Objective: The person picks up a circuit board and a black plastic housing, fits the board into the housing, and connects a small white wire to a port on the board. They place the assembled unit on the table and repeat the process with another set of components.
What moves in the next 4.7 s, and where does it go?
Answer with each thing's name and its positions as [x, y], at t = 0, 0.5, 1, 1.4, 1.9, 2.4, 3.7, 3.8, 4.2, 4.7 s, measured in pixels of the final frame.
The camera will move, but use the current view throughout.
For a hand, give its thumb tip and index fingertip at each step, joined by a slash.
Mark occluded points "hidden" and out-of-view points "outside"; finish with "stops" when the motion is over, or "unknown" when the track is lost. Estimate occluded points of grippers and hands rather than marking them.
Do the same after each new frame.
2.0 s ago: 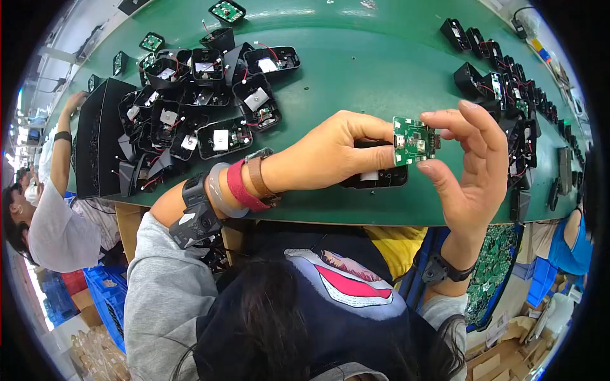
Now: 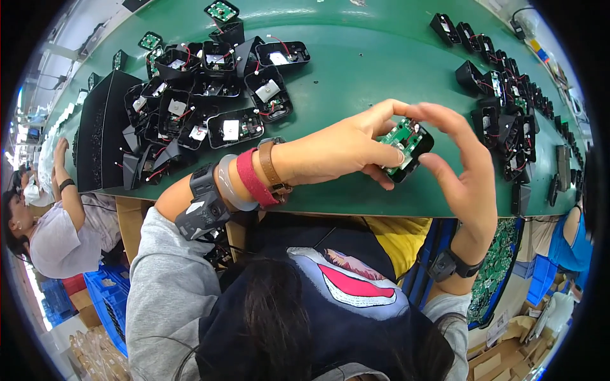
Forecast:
green circuit board: [402, 145] [396, 130] [406, 136] [408, 137] [407, 138] [403, 140] [398, 134] [398, 132] [392, 127] [397, 126]
black plastic housing: [408, 152] [394, 140] [397, 138] [400, 138] [400, 140] [398, 140] [389, 135] [391, 135] [389, 130] [396, 131]
left hand: [412, 146]/[421, 121] [411, 162]/[413, 114] [411, 177]/[415, 113] [411, 183]/[417, 111] [408, 178]/[418, 111] [403, 188]/[423, 117] [394, 153]/[411, 116] [396, 151]/[409, 114] [390, 143]/[406, 110] [396, 141]/[414, 109]
right hand: [423, 163]/[421, 116] [415, 133]/[416, 118] [416, 148]/[421, 126] [421, 150]/[439, 114] [417, 152]/[430, 108] [411, 159]/[414, 116] [406, 149]/[405, 107] [407, 147]/[408, 107] [405, 137]/[405, 100] [397, 147]/[401, 114]

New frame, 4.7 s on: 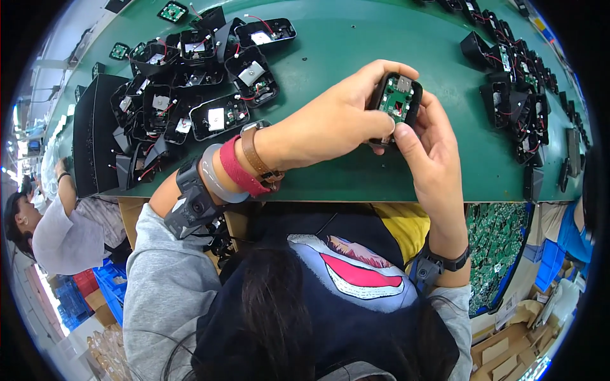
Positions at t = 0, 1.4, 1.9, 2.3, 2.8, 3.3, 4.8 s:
green circuit board: [395, 103] hidden outside stops
black plastic housing: [394, 109] hidden outside stops
left hand: [394, 120]/[414, 83] outside outside [121, 198]/[110, 195] [176, 154]/[151, 145] [252, 168]/[241, 153] unknown
right hand: [397, 126]/[399, 89] [448, 160]/[451, 152] [446, 160]/[450, 155] [443, 165]/[453, 158] [477, 217]/[499, 222] [491, 174]/[507, 201] [567, 189]/[567, 173]

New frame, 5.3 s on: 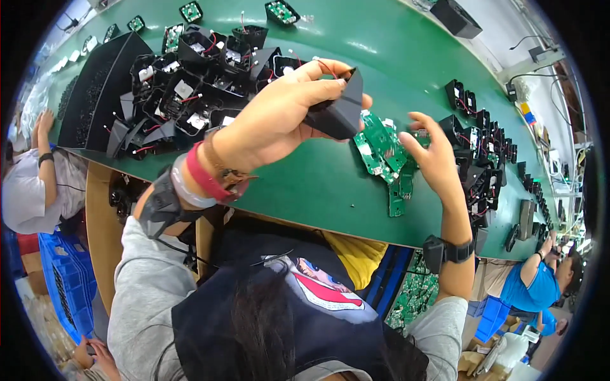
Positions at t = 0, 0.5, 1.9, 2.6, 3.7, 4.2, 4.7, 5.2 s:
black plastic housing: [335, 105] [340, 131] [350, 174] [348, 190] [363, 169] [368, 169] [365, 169] [360, 159]
green circuit board: hidden [367, 151] [376, 148] [379, 173] [383, 166] [363, 161] [363, 158] [372, 156]
left hand: [342, 80]/[355, 77] [355, 102]/[365, 117] [364, 158]/[387, 144] [372, 178]/[381, 171] [380, 214]/[383, 135] [374, 200]/[378, 121] [368, 184]/[382, 135] [369, 185]/[380, 135]
right hand: [403, 142]/[413, 120] [370, 137]/[378, 120] [374, 155]/[382, 125] [390, 146]/[371, 134] [400, 143]/[388, 131] [388, 146]/[381, 132] [384, 154]/[388, 140] [380, 166]/[384, 159]

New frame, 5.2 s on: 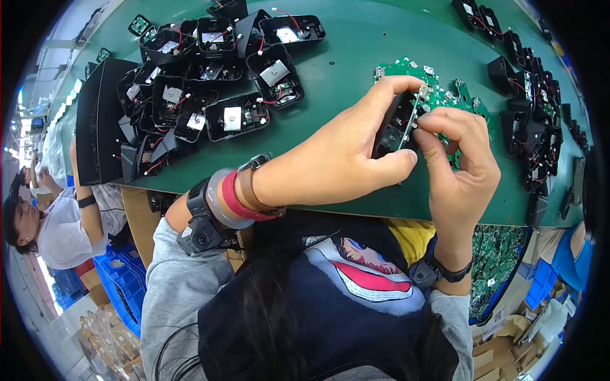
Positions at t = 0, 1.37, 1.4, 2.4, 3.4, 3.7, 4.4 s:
black plastic housing: [396, 126] [399, 130] [400, 130] [393, 127] [387, 127] [391, 121] [420, 21]
green circuit board: [412, 119] [418, 131] [418, 131] [398, 121] [389, 122] [391, 119] [417, 20]
left hand: [411, 160]/[418, 89] [422, 192]/[422, 90] [422, 192]/[423, 89] [405, 150]/[417, 76] [395, 140]/[414, 87] [395, 134]/[414, 83] [398, 119]/[362, 23]
right hand: [424, 131]/[427, 123] [420, 143]/[433, 101] [421, 143]/[434, 103] [410, 107]/[417, 85] [414, 111]/[417, 102] [411, 120]/[418, 91] [423, 25]/outside

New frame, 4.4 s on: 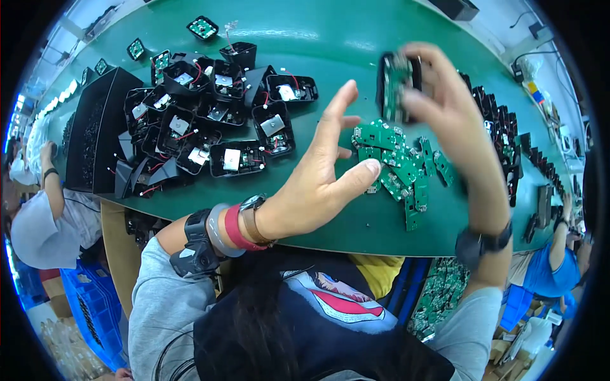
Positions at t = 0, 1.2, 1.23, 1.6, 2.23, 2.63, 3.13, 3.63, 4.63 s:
black plastic housing: [398, 88] [320, 31] [320, 31] [320, 31] [320, 31] [320, 31] [320, 31] [320, 31] hidden
black plastic housing: hidden [431, 95] [439, 117] [529, 202] hidden hidden hidden hidden hidden
black plastic housing: [449, 78] [449, 78] [449, 78] [449, 78] [450, 82] [362, 170] [362, 171] [352, 160] [353, 179]
green circuit board: [396, 87] [319, 30] [319, 30] [319, 30] [319, 30] [319, 30] [319, 30] [319, 30] hidden
green circuit board: [443, 168] [443, 168] [443, 168] [443, 168] [443, 168] [448, 165] [454, 162] [394, 125] [371, 160]
left hand: [372, 173]/[354, 93] [362, 208]/[383, 189] [361, 207]/[381, 190] [365, 205]/[386, 194] [369, 194]/[383, 190] [353, 127]/[384, 149] [375, 157]/[383, 140] [359, 140]/[368, 121] [337, 116]/[373, 145]
right hand: [400, 97]/[390, 59] [425, 99]/[431, 76] [430, 120]/[436, 94] [525, 194]/[528, 191] [449, 84]/[455, 62] [409, 171]/[386, 126] [459, 162]/[463, 144] [409, 119]/[404, 89] [384, 150]/[363, 133]

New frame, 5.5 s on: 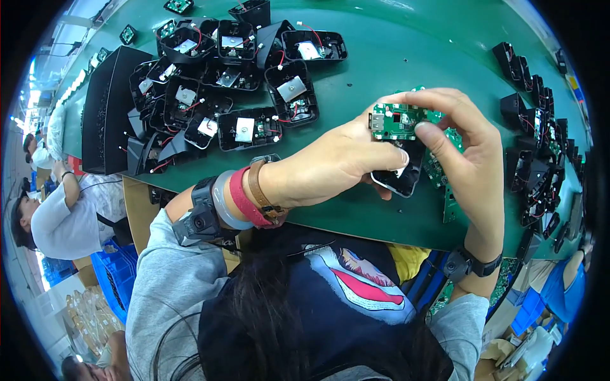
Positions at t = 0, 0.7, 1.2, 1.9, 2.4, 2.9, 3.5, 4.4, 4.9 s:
black plastic housing: [398, 162] [385, 128] [387, 136] [376, 126] [381, 135] [382, 133] [387, 134] [386, 131] [398, 120]
green circuit board: [398, 122] [405, 118] [400, 137] [392, 122] [392, 130] [392, 127] [404, 124] [395, 119] [390, 112]
left hand: [407, 155]/[410, 102] [419, 165]/[401, 78] [419, 179]/[419, 100] [403, 163]/[400, 90] [391, 160]/[405, 89] [394, 166]/[404, 101] [407, 164]/[415, 81] [410, 154]/[409, 89] [392, 128]/[405, 74]
right hand: [425, 126]/[416, 98] [416, 118]/[418, 114] [417, 139]/[416, 127] [415, 128]/[413, 118] [416, 136]/[414, 127] [416, 136]/[421, 125] [420, 122]/[411, 94] [406, 104]/[404, 88] [397, 134]/[395, 80]

